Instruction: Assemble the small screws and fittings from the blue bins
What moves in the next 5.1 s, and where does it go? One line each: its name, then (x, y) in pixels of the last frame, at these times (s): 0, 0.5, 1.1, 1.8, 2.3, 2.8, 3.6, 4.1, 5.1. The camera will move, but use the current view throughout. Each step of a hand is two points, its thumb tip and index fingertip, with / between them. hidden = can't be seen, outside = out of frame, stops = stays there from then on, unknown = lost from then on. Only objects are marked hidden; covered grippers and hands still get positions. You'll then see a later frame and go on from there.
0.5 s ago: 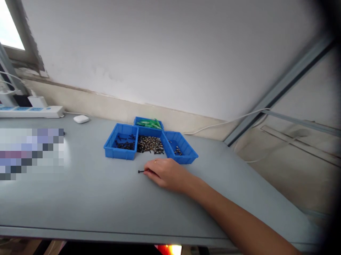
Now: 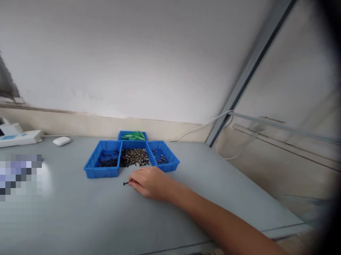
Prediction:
small black screw: hidden hidden hidden (124, 172) (125, 177) (127, 180) (130, 185) (130, 183) (131, 180)
right hand: (131, 185)/(133, 185) (119, 155)/(120, 156) (131, 172)/(129, 173) (133, 170)/(130, 172) (132, 170)/(131, 172) (135, 175)/(134, 176) (135, 185)/(135, 186) (135, 183)/(135, 185) (134, 183)/(135, 190)

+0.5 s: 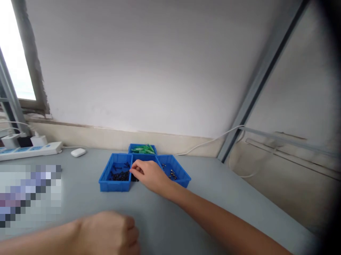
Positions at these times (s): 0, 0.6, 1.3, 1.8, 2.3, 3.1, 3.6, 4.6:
small black screw: hidden hidden (135, 186) (136, 192) (138, 195) (141, 200) (141, 198) (143, 196)
right hand: (132, 169)/(133, 170) (142, 186)/(140, 187) (144, 184)/(140, 186) (143, 185)/(141, 186) (146, 191)/(145, 191) (146, 201)/(146, 202) (146, 200)/(147, 201) (146, 199)/(146, 207)

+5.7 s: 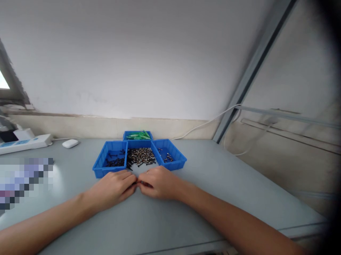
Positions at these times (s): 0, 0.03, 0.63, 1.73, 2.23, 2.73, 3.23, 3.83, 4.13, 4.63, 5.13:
right hand: (140, 186)/(145, 189) (140, 185)/(145, 189) (142, 184)/(145, 186) (139, 183)/(140, 186) (140, 180)/(140, 183) (140, 183)/(140, 184) (141, 183)/(143, 185) (140, 187)/(144, 188) (139, 185)/(144, 187) (142, 184)/(141, 183) (141, 183)/(138, 176)

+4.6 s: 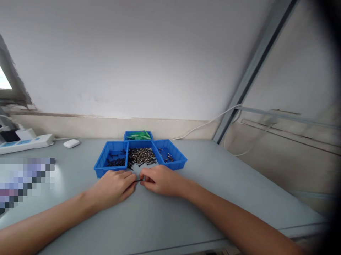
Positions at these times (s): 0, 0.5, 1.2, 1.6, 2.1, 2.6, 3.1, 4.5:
right hand: (144, 184)/(142, 182) (142, 182)/(139, 176) (141, 181)/(142, 181) (142, 179)/(144, 182) (140, 180)/(144, 184) (141, 182)/(146, 187) (140, 187)/(143, 188) (141, 181)/(143, 184)

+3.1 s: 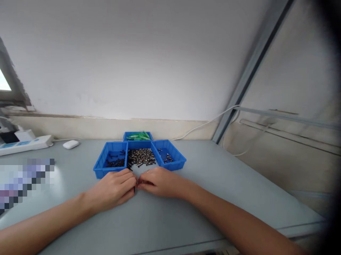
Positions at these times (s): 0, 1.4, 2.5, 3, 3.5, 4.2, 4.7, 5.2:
left hand: (136, 186)/(133, 190) (134, 181)/(130, 184) (136, 184)/(130, 189) (135, 183)/(132, 185) (138, 184)/(139, 181) (134, 183)/(130, 187) (133, 187)/(131, 190) (136, 186)/(134, 187)

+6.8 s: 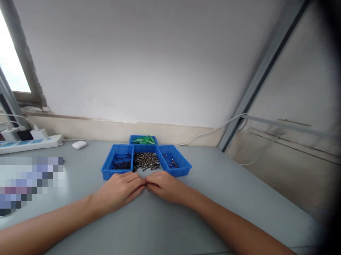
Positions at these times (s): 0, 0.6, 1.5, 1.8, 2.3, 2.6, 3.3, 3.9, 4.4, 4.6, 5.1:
small black screw: hidden hidden hidden (138, 180) (142, 189) (143, 188) (144, 190) stops
left hand: (144, 188)/(143, 188) (127, 160)/(125, 160) (140, 199)/(133, 204) (139, 197)/(133, 201) (138, 191)/(133, 193) (139, 192)/(135, 193) (140, 192)/(136, 194) stops
right hand: (146, 185)/(148, 192) (137, 193)/(134, 179) (140, 190)/(136, 185) (143, 190)/(139, 186) (147, 193)/(145, 196) (148, 191)/(145, 191) (150, 192)/(152, 195) (155, 168)/(152, 165) (162, 168)/(160, 156) (161, 169)/(159, 157) (154, 171)/(151, 158)

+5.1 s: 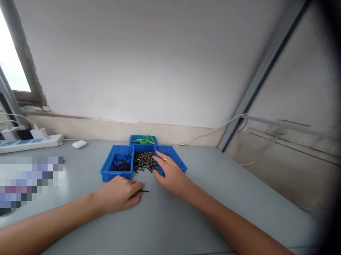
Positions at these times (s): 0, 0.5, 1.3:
left hand: (139, 193)/(136, 196) (141, 191)/(137, 193) (144, 192)/(142, 191)
right hand: (155, 170)/(152, 157) (149, 186)/(149, 185) (146, 190)/(149, 194)

